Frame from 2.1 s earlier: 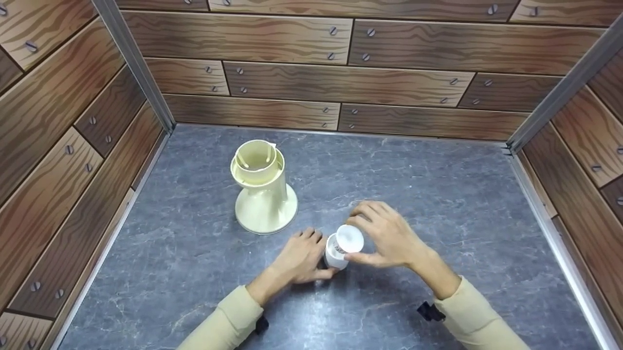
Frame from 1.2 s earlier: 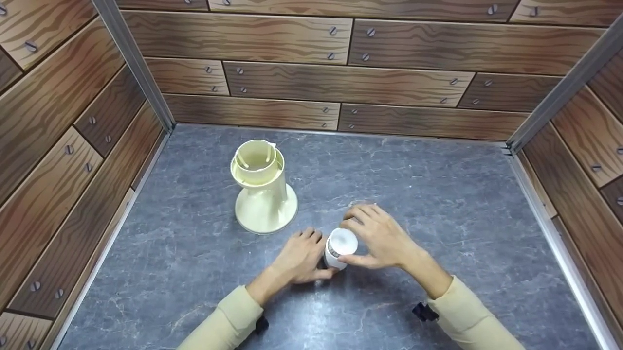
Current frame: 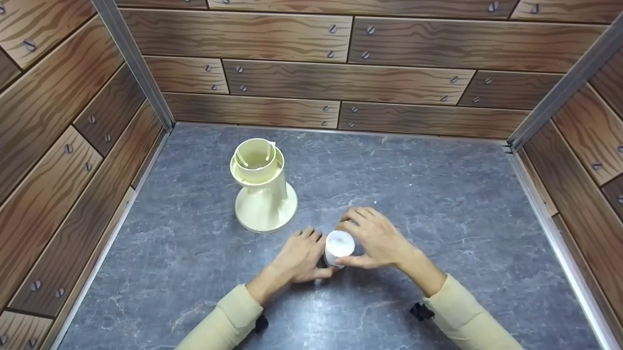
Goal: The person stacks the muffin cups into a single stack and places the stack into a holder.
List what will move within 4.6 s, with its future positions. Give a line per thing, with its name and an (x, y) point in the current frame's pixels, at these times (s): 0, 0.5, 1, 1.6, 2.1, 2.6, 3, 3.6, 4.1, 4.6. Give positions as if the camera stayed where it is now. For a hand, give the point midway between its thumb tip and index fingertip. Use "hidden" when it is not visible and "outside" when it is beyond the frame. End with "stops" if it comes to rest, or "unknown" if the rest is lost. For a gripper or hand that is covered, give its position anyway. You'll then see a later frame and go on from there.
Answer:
white muffin cup: (340, 244) (340, 245) (340, 245) (340, 246) (335, 243) (327, 236) (319, 228) (311, 210) (301, 193) (288, 174)
stack of white muffin cups: (334, 259) (334, 259) (334, 259) (334, 259) (329, 256) (321, 249) (313, 240) (305, 223) (294, 205) (282, 187)
left hand: (340, 257) (340, 257) (341, 257) (341, 258) (334, 255) (326, 249) (320, 241) (312, 222) (301, 207) (288, 191)
right hand: (344, 249) (344, 248) (344, 248) (344, 248) (340, 246) (333, 241) (326, 232) (317, 214) (307, 197) (295, 179)

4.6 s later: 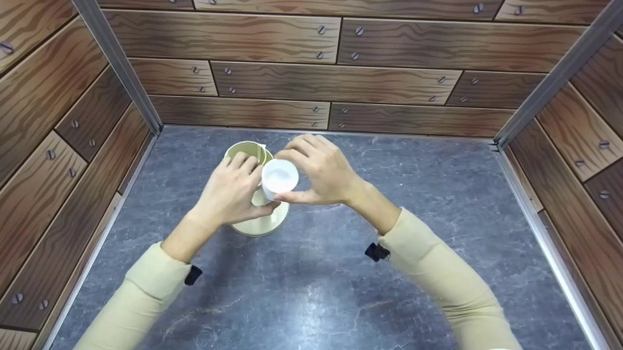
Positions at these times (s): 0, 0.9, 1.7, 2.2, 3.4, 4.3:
white muffin cup: (279, 177) (257, 152) (246, 142) (244, 144) stops
stack of white muffin cups: (274, 191) (251, 166) (242, 159) stops
left hand: (279, 193) (256, 171) (249, 164) (249, 166) stops
right hand: (286, 182) (264, 157) (254, 147) stops

